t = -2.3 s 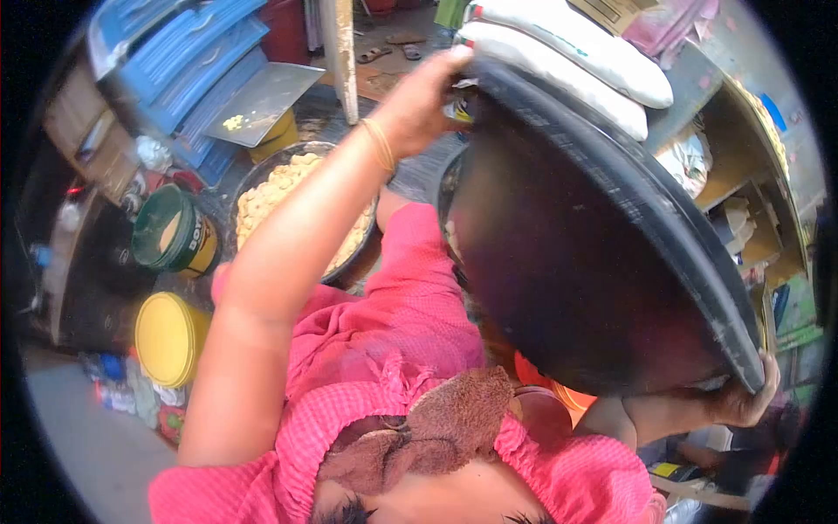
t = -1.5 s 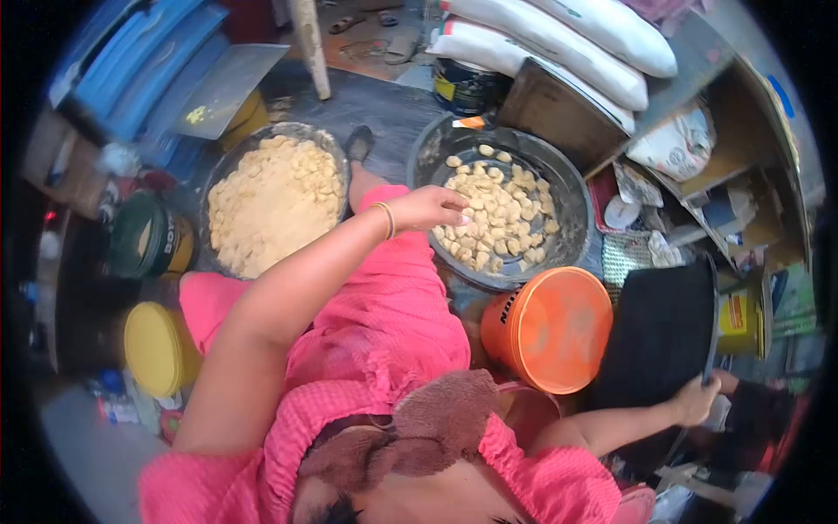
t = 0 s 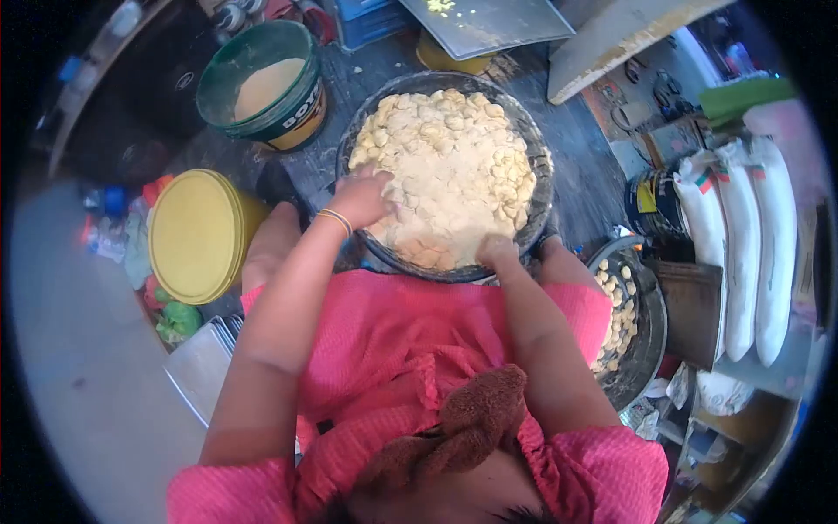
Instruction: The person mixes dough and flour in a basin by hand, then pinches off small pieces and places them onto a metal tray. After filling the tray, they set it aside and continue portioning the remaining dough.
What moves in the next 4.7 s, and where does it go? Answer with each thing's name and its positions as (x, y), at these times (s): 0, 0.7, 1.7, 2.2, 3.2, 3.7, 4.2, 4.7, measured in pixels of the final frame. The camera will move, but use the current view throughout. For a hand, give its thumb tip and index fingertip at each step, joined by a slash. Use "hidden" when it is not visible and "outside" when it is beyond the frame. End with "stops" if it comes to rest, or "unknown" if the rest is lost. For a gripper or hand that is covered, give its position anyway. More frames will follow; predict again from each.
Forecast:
left hand: (396, 205)/(386, 172) (392, 210)/(383, 185) (411, 144)/(412, 148) (403, 202)/(399, 194) (405, 164)/(394, 160) (404, 186)/(387, 167) (396, 175)/(385, 156) (400, 161)/(396, 143)
right hand: (483, 259)/(484, 248) (482, 255)/(494, 236) (468, 149)/(465, 124) (439, 218)/(438, 204) (414, 200)/(413, 186) (414, 175)/(421, 154) (405, 164)/(412, 140) (408, 164)/(409, 145)

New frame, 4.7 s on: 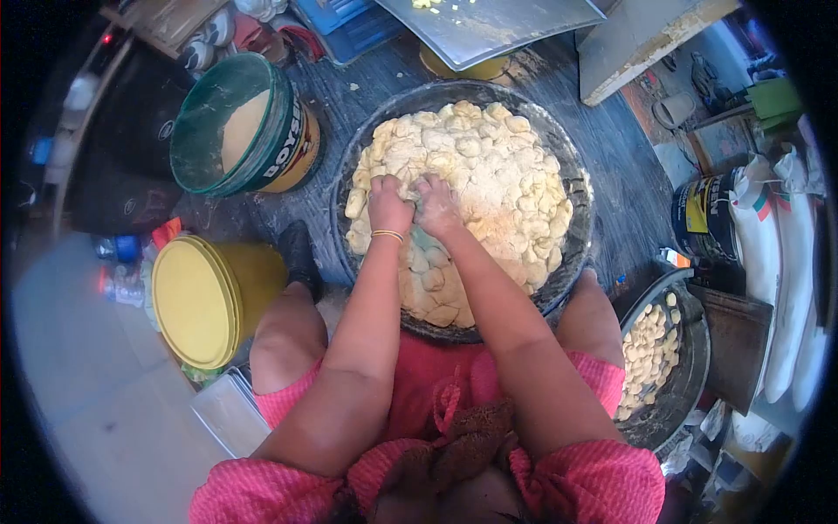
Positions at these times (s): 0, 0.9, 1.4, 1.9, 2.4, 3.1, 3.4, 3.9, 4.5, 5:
left hand: (404, 203)/(397, 181) (425, 236)/(419, 210) outside outside outside (385, 310)/(380, 281) (388, 280)/(383, 240) (377, 280)/(368, 241) (360, 264)/(349, 229) (327, 237)/(312, 211)
right hand: (414, 207)/(413, 183) (436, 208)/(451, 187) (482, 281)/(487, 243) (514, 314)/(516, 275) (516, 316)/(517, 276) (450, 248)/(481, 217) (410, 294)/(400, 262) (422, 236)/(437, 205) (436, 205)/(450, 181) (383, 228)/(397, 193)

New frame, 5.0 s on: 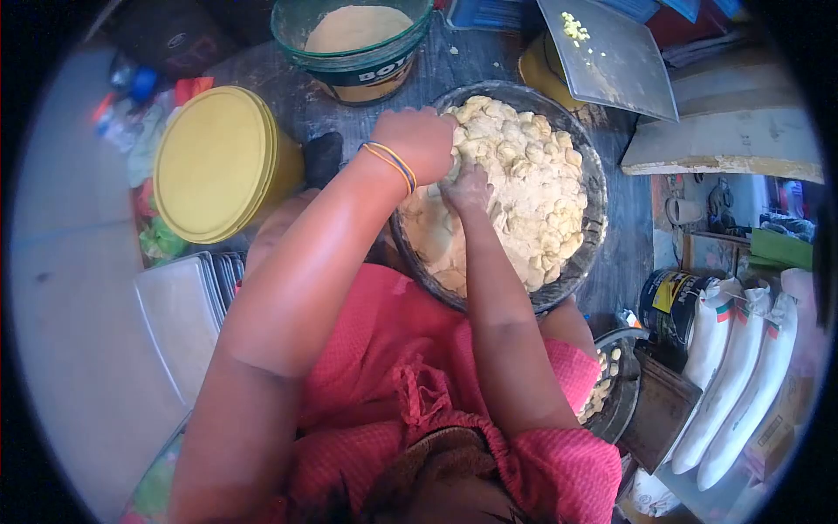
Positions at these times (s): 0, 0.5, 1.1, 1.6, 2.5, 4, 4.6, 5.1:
flour-coated dough pieces: (498, 194) (499, 195) (506, 196) (529, 204) (538, 209) (534, 213) (506, 201) (506, 203)
left hand: (449, 160)/(438, 132) (468, 178)/(458, 148) (486, 189)/(479, 157) (564, 200)/(549, 168) (562, 188)/(567, 182) (558, 165)/(556, 201) (499, 263)/(493, 226) (482, 243)/(474, 218)
right hand: (442, 181)/(466, 159) (444, 188)/(461, 165) (440, 206)/(444, 183) (535, 233)/(572, 180) (638, 214)/(639, 190) (580, 222)/(606, 192) (572, 259)/(580, 228) (578, 263)/(586, 232)

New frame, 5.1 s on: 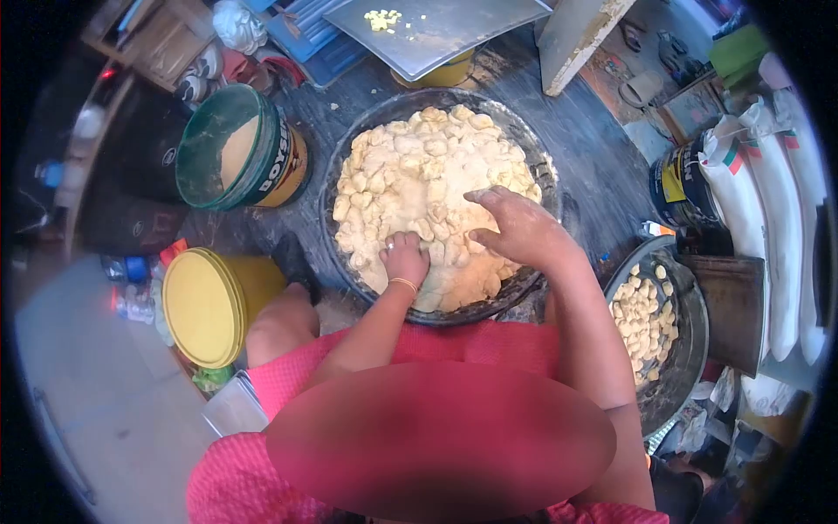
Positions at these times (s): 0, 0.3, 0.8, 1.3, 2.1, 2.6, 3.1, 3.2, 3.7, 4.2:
left hand: (431, 256)/(416, 238) (418, 253)/(401, 237) (428, 199)/(438, 212) (478, 275)/(478, 263) (453, 271)/(439, 244) (456, 284)/(438, 258) (447, 298)/(443, 280) (437, 296)/(434, 279) (432, 260)/(423, 250) (407, 304)/(411, 278)
right hand: (478, 234)/(474, 197) (483, 240)/(478, 202) (438, 244)/(426, 192) (462, 208)/(468, 165) (487, 229)/(489, 197) (486, 234)/(486, 202) (479, 236)/(479, 204) (480, 236)/(478, 203) unknown

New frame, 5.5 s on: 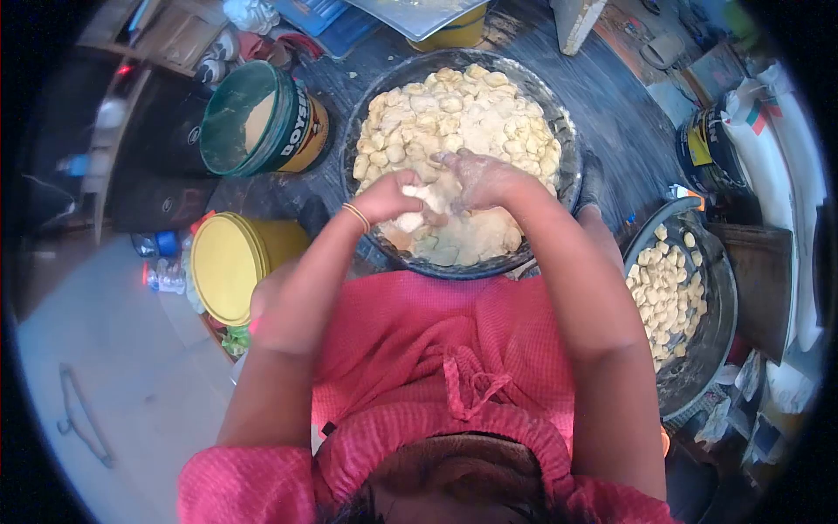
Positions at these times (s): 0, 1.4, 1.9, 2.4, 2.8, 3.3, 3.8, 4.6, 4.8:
flour-coated dough pieces: (445, 173) (431, 163) (436, 163) (440, 163) (428, 169) (434, 166) stops
left hand: (424, 209)/(425, 194) (342, 189)/(332, 166) (353, 189)/(345, 168) (362, 188)/(354, 169) (360, 191)/(350, 170) (362, 192)/(355, 170) (342, 189)/(336, 169) stops
right hand: (456, 202)/(448, 165) (393, 223)/(387, 206) (406, 233)/(392, 218) (401, 235)/(390, 222) (437, 166)/(442, 163) (440, 204)/(441, 199) (422, 210)/(431, 204) (399, 189)/(408, 179) (390, 193)/(394, 179)

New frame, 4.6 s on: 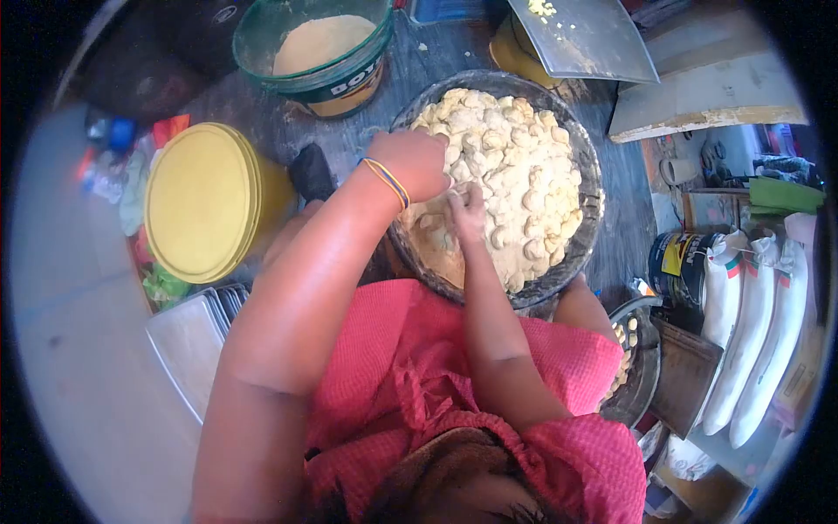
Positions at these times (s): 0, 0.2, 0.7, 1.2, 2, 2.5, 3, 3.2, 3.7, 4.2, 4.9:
left hand: (444, 181)/(433, 148) (449, 188)/(439, 154) (450, 190)/(442, 158) (446, 187)/(439, 155) (439, 175)/(432, 144) (451, 189)/(444, 156) (463, 190)/(455, 157) (454, 195)/(446, 161) (473, 197)/(466, 164) (453, 198)/(447, 164) (448, 196)/(439, 164)
right hand: (445, 196)/(454, 188) (432, 194)/(440, 181) (436, 220)/(446, 197) (453, 209)/(466, 193) (423, 201)/(422, 188) (518, 188)/(541, 184) (442, 239)/(447, 215) (505, 205)/(531, 186) (425, 249)/(436, 219) (473, 159)/(513, 136) (485, 183)/(515, 166)

